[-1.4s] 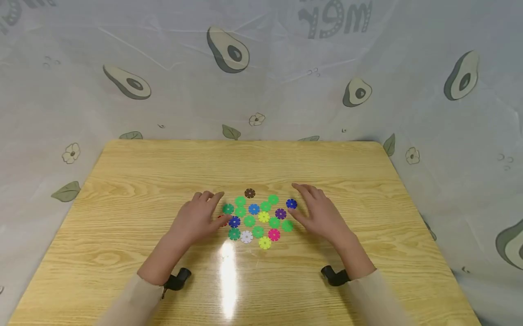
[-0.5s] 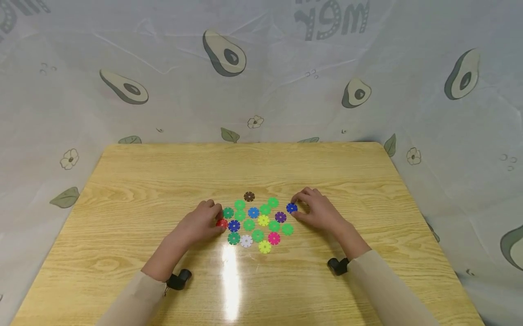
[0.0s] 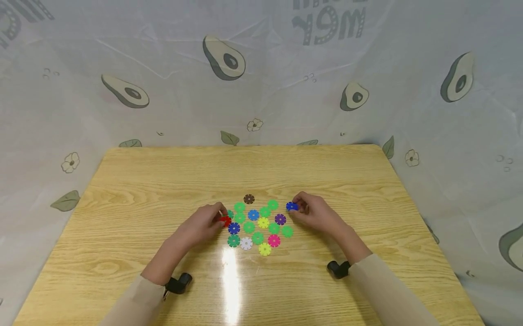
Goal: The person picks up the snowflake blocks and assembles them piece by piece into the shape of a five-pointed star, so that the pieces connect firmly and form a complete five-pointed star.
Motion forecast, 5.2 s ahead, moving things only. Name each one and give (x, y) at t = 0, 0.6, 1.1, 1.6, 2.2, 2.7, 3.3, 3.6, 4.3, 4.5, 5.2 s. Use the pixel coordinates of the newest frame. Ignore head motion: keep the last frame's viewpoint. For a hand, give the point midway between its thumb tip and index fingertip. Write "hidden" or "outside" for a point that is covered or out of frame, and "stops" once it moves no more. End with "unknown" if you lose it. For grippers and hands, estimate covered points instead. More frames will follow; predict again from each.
red snowflake block: (226, 221) (243, 209) (246, 211) (244, 212) (240, 206) (240, 205) (246, 207) (252, 207) (250, 207) (249, 208) (248, 204)
dark blue snowflake block: (292, 206) (263, 207) (258, 212) (254, 212) (250, 201) (249, 199) (254, 200) (259, 200) (259, 202) (258, 203) (258, 197)
light green snowflake block: (287, 232) (287, 232) (287, 232) (287, 232) (287, 232) (288, 234) (288, 219) (279, 208) (265, 210) (264, 209) (259, 204)
left hand: (231, 220) (247, 210) (250, 213) (249, 213) (245, 207) (244, 205) (249, 206) (254, 207) stops
right hand: (296, 209) (268, 209) (262, 214) (257, 213) (290, 222) (292, 234) (292, 222) (281, 210) (267, 211) (266, 211) (263, 206)

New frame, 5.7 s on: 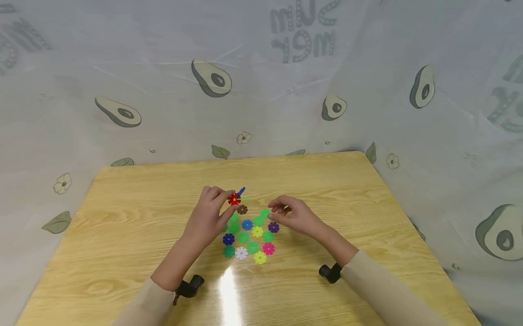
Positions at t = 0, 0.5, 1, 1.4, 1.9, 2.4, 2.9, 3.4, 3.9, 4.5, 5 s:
purple snowflake block: (274, 227) (274, 227) (275, 230) (276, 226) (274, 209) (273, 208) (272, 210) (266, 214) (264, 218) (249, 203) (249, 202)
light green snowflake block: (234, 218) (234, 218) (234, 218) (234, 218) (234, 218) (234, 218) (250, 210) (255, 215) (255, 217) (241, 208) (240, 207)
left hand: (242, 202) (235, 197) (234, 198) (233, 198) (238, 216) (239, 217) (255, 211) (260, 216) (259, 218) (245, 208) (245, 207)
right hand: (274, 213) (280, 229) (277, 232) (280, 228) (276, 212) (275, 210) (273, 214) (267, 218) (264, 221) (275, 225) (271, 239)

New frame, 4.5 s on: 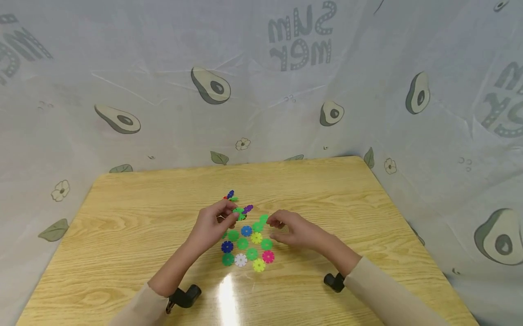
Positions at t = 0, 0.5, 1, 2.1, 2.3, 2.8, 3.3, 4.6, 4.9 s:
purple snowflake block: (248, 208) (249, 207) (251, 208) (257, 208) (258, 208) (257, 210) (261, 205) (255, 192) (255, 192)
light green snowflake block: (240, 214) (240, 213) (242, 213) (249, 212) (249, 212) (249, 214) (252, 211) (250, 198) (254, 199)
light green snowflake block: (266, 244) (266, 244) (268, 246) (264, 212) (263, 213) (260, 216) hidden (257, 198) (259, 199)
left hand: (244, 214) (244, 212) (247, 213) (254, 213) (254, 214) (253, 216) (260, 213) (258, 200) (258, 201)
right hand: (274, 230) (271, 244) (271, 246) (266, 215) (265, 215) (261, 218) (266, 214) (269, 265) (270, 264)

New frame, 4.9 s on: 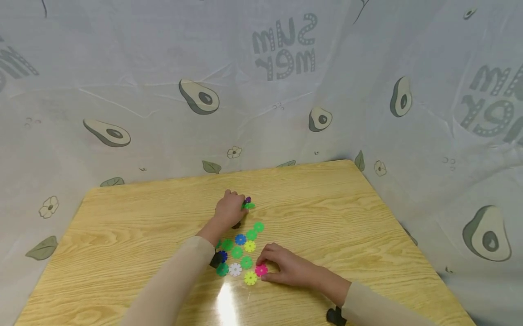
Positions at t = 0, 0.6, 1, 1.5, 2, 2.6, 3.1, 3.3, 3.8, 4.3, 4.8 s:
pink snowflake block: (261, 270) (268, 260) (268, 247) (269, 237) (267, 228) (260, 234) (257, 238) (257, 231) (238, 213) (235, 211) (241, 214)
brown snowflake block: (237, 225) (237, 225) (237, 224) (234, 230) (247, 229) (249, 235) (249, 237) (247, 231) (236, 221) (235, 219) (239, 223)
yellow snowflake block: (251, 278) (251, 278) (251, 278) (251, 278) (251, 278) (251, 278) (251, 278) (251, 278) (251, 278) (250, 280) (257, 248)
left hand: (251, 208) (243, 221) (242, 227) (240, 230) (251, 229) (255, 236) (256, 238) (255, 232) (238, 222) (237, 219) (241, 222)
right hand: (263, 272) (269, 261) (271, 249) (270, 240) (268, 231) (262, 238) (259, 240) (258, 234) (258, 266) (253, 282) (260, 251)

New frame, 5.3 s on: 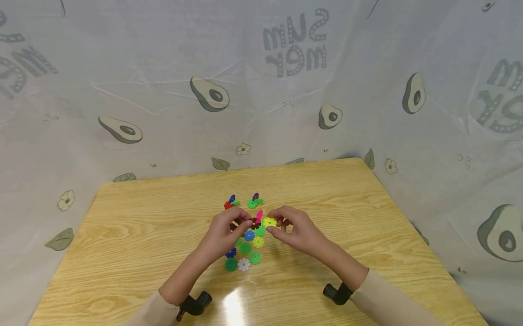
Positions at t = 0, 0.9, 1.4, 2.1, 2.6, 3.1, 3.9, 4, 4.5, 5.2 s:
pink snowflake block: (259, 217) (262, 223) (262, 215) (241, 214) (238, 212) stops
brown snowflake block: (255, 224) (255, 228) (254, 219) (235, 219) (233, 218) (232, 219) (232, 219) (232, 219) hidden hidden
yellow snowflake block: (270, 223) (267, 228) (264, 221) (243, 219) (240, 218) (241, 217) (241, 217) (241, 217) hidden hidden
dark green snowflake block: hidden hidden hidden hidden (225, 239) (225, 239) (222, 232) (227, 230) (247, 230) (249, 231)
light green snowflake block: (255, 258) (255, 258) (255, 258) (255, 258) (255, 258) (255, 260) (261, 250) (263, 243) (261, 230) (259, 230)
left hand: (257, 223) (260, 227) (261, 222) (243, 221) (240, 222) (231, 230) (229, 231) (233, 229) (253, 228) (256, 230)
right hand: (272, 224) (267, 230) (266, 223) (264, 252) (260, 259) (259, 260) (265, 253) (267, 246) (267, 232) (265, 233)

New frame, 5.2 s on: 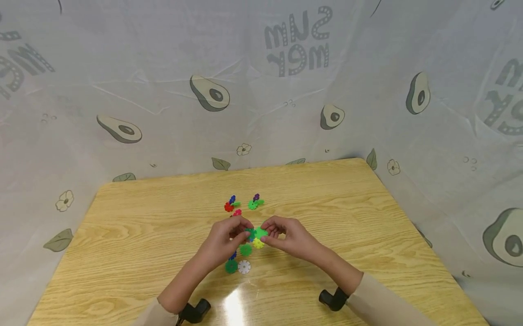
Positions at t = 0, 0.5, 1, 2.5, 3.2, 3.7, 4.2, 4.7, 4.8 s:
dark green snowflake block: (250, 233) (251, 234) (247, 228) (244, 219) (244, 219) (246, 219) stops
light green snowflake block: (260, 233) (258, 234) (255, 226) (251, 211) (252, 210) (252, 211) (254, 216) stops
yellow snowflake block: (258, 243) (258, 243) (258, 243) (256, 241) (257, 242) (263, 221) (261, 222) stops
left hand: (257, 233) (256, 234) (252, 228) (246, 218) (246, 218) (248, 218) stops
right hand: (266, 235) (263, 236) (263, 230) (261, 243) (260, 243) (265, 222) (264, 224) (261, 226) (260, 227)

